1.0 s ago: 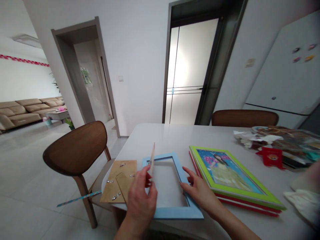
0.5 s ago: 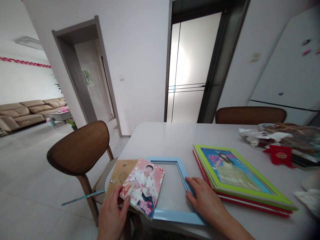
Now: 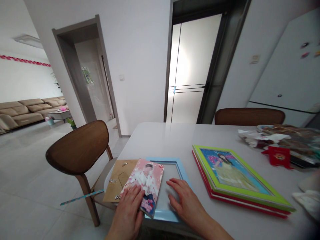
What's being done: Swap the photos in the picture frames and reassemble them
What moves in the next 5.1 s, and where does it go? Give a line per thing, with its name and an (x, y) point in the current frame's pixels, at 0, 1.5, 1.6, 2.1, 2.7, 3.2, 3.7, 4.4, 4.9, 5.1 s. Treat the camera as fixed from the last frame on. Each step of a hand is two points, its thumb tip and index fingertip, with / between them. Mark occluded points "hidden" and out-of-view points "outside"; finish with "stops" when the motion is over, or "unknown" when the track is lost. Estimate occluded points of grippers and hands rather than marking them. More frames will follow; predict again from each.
brown backing board with stand: (121, 179) (121, 179) (121, 179) (121, 179) (127, 178) (167, 184) stops
pink portrait photo with cream paper back: (144, 185) (170, 185) (170, 185) (168, 185) (170, 185) hidden hidden hidden hidden hidden
left hand: (137, 210)/(146, 193) (162, 212)/(164, 197) (163, 213)/(165, 198) (140, 210)/(144, 191) (118, 196)/(118, 188) (159, 206)/(162, 204) (165, 226)/(164, 211) (164, 224)/(164, 210) (165, 227)/(165, 211) (166, 227)/(165, 212)
right hand: (172, 195)/(166, 183) (177, 176)/(176, 174) (177, 177)/(177, 175) (168, 180)/(167, 177) (140, 199)/(136, 185) (185, 206)/(177, 194) (184, 179)/(179, 179) (169, 170)/(166, 168) (160, 162)/(163, 164) (160, 161)/(162, 163)

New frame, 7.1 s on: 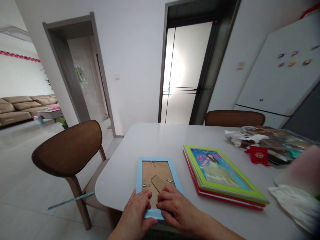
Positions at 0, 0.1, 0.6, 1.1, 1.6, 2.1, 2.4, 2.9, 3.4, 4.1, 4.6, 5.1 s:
light blue picture frame: (158, 187) (157, 186) (169, 174) (227, 160) (212, 161) (154, 141) (155, 141) (155, 141) (155, 141) (152, 155) (171, 192) (165, 192)
brown backing board with stand: (157, 183) (157, 183) (162, 169) hidden hidden hidden hidden hidden hidden hidden (170, 191) (164, 191)
pink portrait photo with cream paper back: hidden hidden hidden (232, 158) (213, 159) (154, 140) (155, 140) (155, 140) (155, 140) (153, 153) hidden hidden
green picture frame with photo: (216, 170) (216, 170) (216, 170) (216, 170) (209, 168) (154, 146) (154, 143) stops
red picture frame: (215, 181) (215, 181) (215, 181) (215, 181) (207, 177) (154, 153) stops
right hand: (163, 211)/(159, 215) (164, 213)/(156, 213) (177, 184)/(167, 178) (244, 163)/(238, 155) (231, 174)/(220, 169) (167, 148)/(162, 146) (171, 145)/(175, 137) (167, 159)/(170, 133) (168, 152)/(164, 171) (155, 175)/(151, 169) (194, 182)/(180, 172) (186, 196)/(179, 183)

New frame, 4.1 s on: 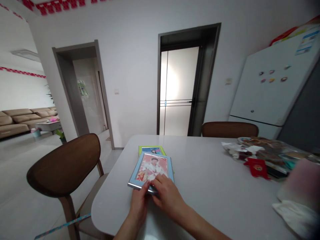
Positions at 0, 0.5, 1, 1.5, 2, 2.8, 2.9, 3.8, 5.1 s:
light blue picture frame: (152, 171) (173, 213) (167, 213) (165, 216) (165, 216) (165, 216) (165, 216) (165, 216) (185, 217)
brown backing board with stand: hidden (172, 211) (166, 211) (164, 215) (164, 215) (164, 215) (164, 215) (165, 211) (118, 203)
pink portrait photo with cream paper back: (153, 169) hidden hidden hidden hidden hidden hidden hidden (179, 211)
right hand: (156, 194)/(151, 187) (194, 200)/(181, 189) (189, 218)/(181, 202) (176, 201)/(170, 197) (158, 189)/(155, 186) outside outside (175, 227)/(165, 209) (191, 194)/(193, 177)

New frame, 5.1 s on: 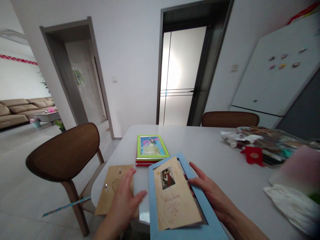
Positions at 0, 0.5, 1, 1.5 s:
pink portrait photo with cream paper back: (175, 193) (144, 189) (142, 197) (138, 177)
left hand: (140, 190)/(134, 172) (131, 192)/(131, 184) (130, 216)/(130, 200) (133, 192)/(136, 183)
right hand: (187, 179)/(190, 163) (190, 185)/(186, 173) (189, 188)/(188, 178) (177, 189)/(172, 179)

